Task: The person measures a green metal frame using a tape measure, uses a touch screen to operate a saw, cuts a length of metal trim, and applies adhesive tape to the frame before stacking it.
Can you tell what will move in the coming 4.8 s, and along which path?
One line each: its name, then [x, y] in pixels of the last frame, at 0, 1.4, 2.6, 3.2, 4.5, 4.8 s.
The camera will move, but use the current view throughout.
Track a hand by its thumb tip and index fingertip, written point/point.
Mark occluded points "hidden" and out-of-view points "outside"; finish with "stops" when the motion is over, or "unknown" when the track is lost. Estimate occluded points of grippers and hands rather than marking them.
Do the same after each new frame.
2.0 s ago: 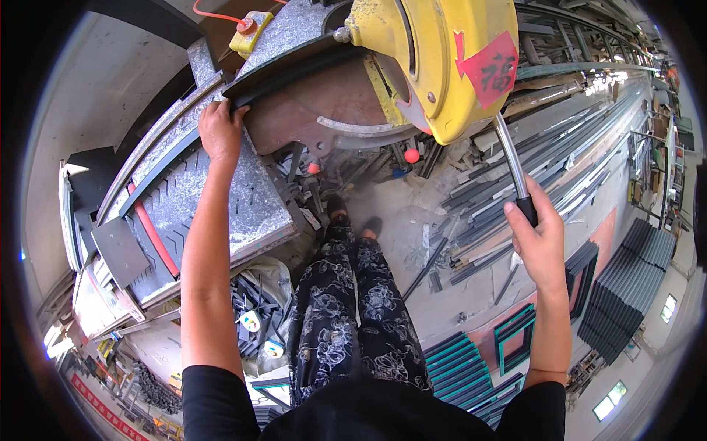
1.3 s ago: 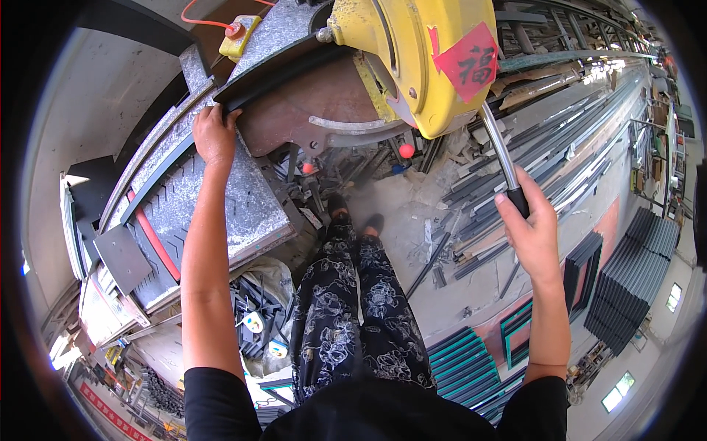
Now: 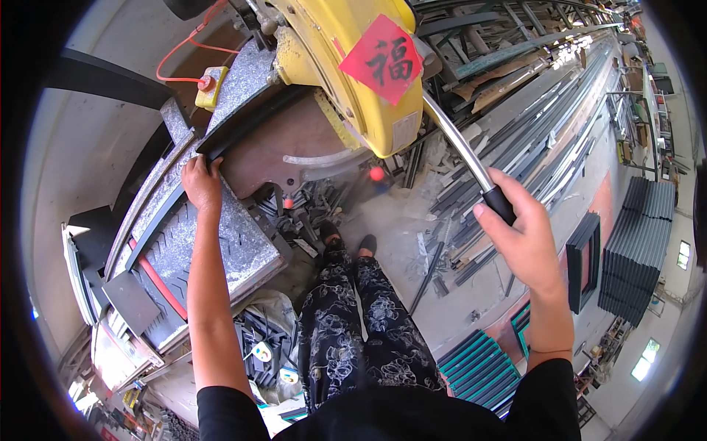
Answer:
dark gray metal trim strip: [204, 154] [260, 224] [482, 380] [497, 399] [497, 391] [498, 387]
left hand: [217, 159]/[203, 157] [281, 238]/[277, 225] [483, 414]/[487, 412] [527, 394]/[528, 396] [528, 385]/[528, 385] [527, 386]/[530, 389]

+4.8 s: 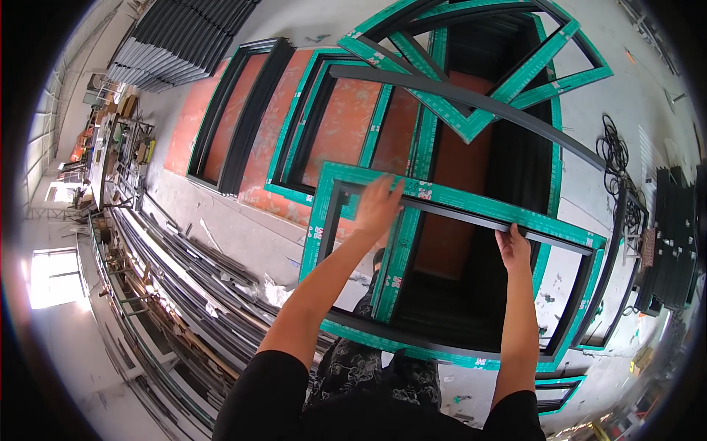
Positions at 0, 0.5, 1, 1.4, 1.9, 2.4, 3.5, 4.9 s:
dark gray metal trim strip: [455, 214] [462, 217] [463, 215] [477, 215] [500, 214] stops
long strip of green protective film: [585, 305] [585, 305] [585, 305] [585, 305] [577, 307] [576, 315] [539, 347] hidden
left hand: [400, 205]/[402, 183] [408, 208]/[404, 169] [410, 207]/[404, 172] [402, 205]/[404, 169] [469, 358]/[481, 335] [497, 364]/[521, 346] [496, 364]/[519, 346] [494, 353]/[515, 334]
right hand: [514, 223]/[510, 223] [519, 225]/[514, 226] [519, 222]/[513, 226] [488, 242]/[487, 245] [594, 275]/[594, 273] [594, 270]/[593, 271] [550, 364]/[550, 362] outside

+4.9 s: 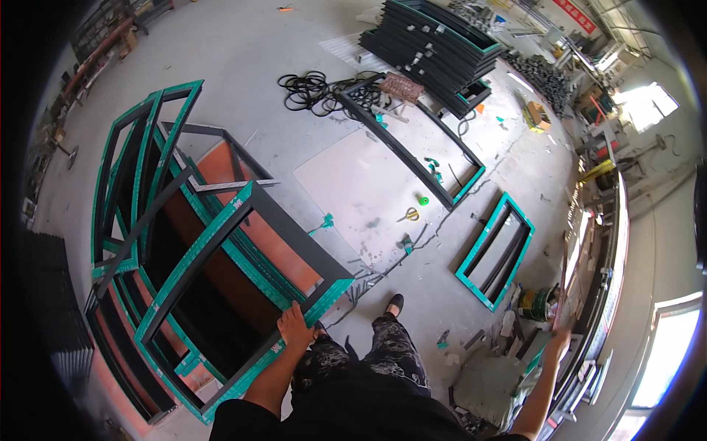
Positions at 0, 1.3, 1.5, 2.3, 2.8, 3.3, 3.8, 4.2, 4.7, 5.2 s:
yellow-handled scissors: [410, 215] [410, 215] [406, 217] [421, 200] [411, 188] [390, 236] [381, 337] [303, 388] [289, 390] [285, 390]
green roll of clear tape: [423, 201] [423, 201] [423, 201] [421, 204] [405, 197] [378, 250] [336, 380] [307, 387] [277, 392] [252, 395]
left hand: [312, 326]/[294, 303] [413, 244]/[407, 245] [432, 241]/[427, 244] [425, 254]/[424, 257] [417, 233]/[404, 231] [384, 247]/[368, 247] [316, 368]/[325, 367] [259, 382]/[254, 386] [264, 377]/[260, 383] [253, 380]/[256, 385]
right hand: [557, 332]/[556, 333] [421, 218]/[420, 220] [410, 221]/[410, 220] [420, 209]/[426, 202] [415, 197]/[407, 202] [393, 248]/[382, 245] [386, 347]/[382, 344] [310, 396]/[312, 393] [296, 401]/[301, 396] [291, 403]/[293, 398]

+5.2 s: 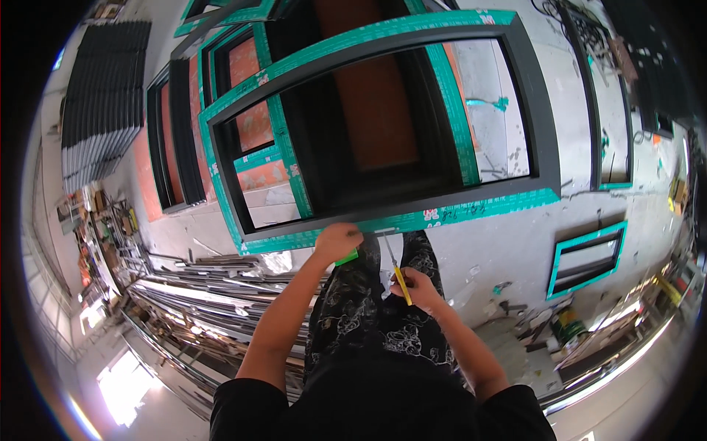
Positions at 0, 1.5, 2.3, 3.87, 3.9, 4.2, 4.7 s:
yellow-handled scissors: [398, 271] [393, 164] [386, 253] [364, 279] [372, 280] [391, 248] [379, 235]
green roll of clear tape: [346, 256] hidden hidden [323, 220] [324, 220] [319, 226] hidden
left hand: [358, 236]/[354, 242] [357, 234]/[348, 231] [357, 243]/[341, 236] [352, 228]/[344, 228] stops
right hand: [390, 289]/[393, 282] [392, 178]/[406, 170] [374, 267]/[381, 258] [363, 282]/[367, 285] [368, 287]/[372, 292] [378, 240]/[376, 244] [359, 228]/[364, 231]

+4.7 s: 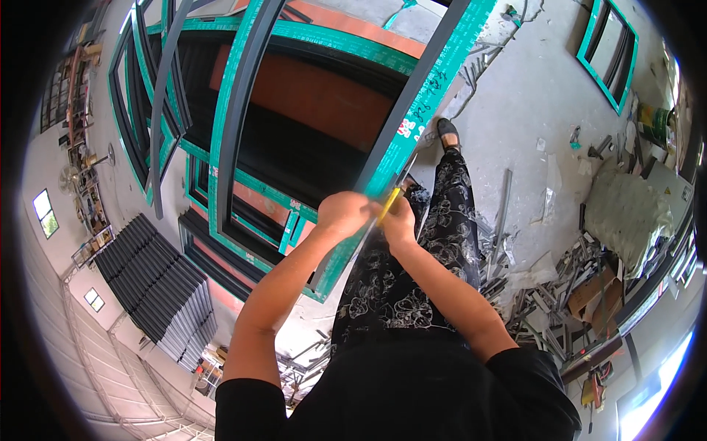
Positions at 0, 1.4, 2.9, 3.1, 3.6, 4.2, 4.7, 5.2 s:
yellow-handled scissors: [395, 191] [421, 212] [400, 66] [399, 65] outside outside stops
green roll of clear tape: hidden [355, 197] [408, 289] [401, 277] [387, 240] [350, 209] [280, 201] [229, 250]
small scrap of green protective film: [378, 185] hidden [377, 258] [357, 256] [324, 223] [288, 310] [268, 368] hidden
left hand: [368, 210]/[358, 213] [377, 151]/[361, 173] [382, 267]/[393, 269] [372, 258]/[383, 261] [353, 227]/[338, 203] [264, 208]/[298, 209] [265, 279]/[254, 276] [223, 282]/[218, 279]
right hand: [373, 201]/[383, 199] [426, 220]/[415, 226] [421, 65]/[416, 55] [422, 66]/[415, 53] [469, 9]/[484, 3] [350, 209]/[348, 190] [260, 156]/[269, 216] [214, 257]/[230, 230]

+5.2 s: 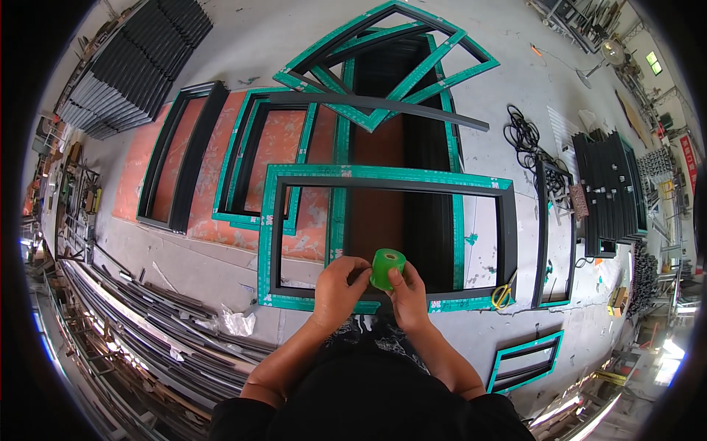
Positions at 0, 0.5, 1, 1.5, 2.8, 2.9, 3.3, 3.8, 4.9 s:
green roll of clear tape: [388, 269] [375, 267] [406, 266] [447, 236] [399, 173] [401, 168] [399, 157] [398, 196] [400, 204]
left hand: [368, 273]/[364, 267] [344, 262]/[344, 251] [390, 266]/[402, 256] [422, 248]/[432, 239] [399, 177]/[399, 163] [399, 176]/[397, 163] [401, 165]/[396, 153] [397, 205]/[402, 186] [394, 209]/[401, 195]
right hand: [395, 268]/[388, 258] [390, 251]/[368, 259] [409, 249]/[388, 257] [471, 237]/[435, 219] [399, 183]/[390, 186] [402, 188]/[395, 192] [394, 181]/[400, 171] [409, 196]/[394, 197] [400, 200]/[391, 201]

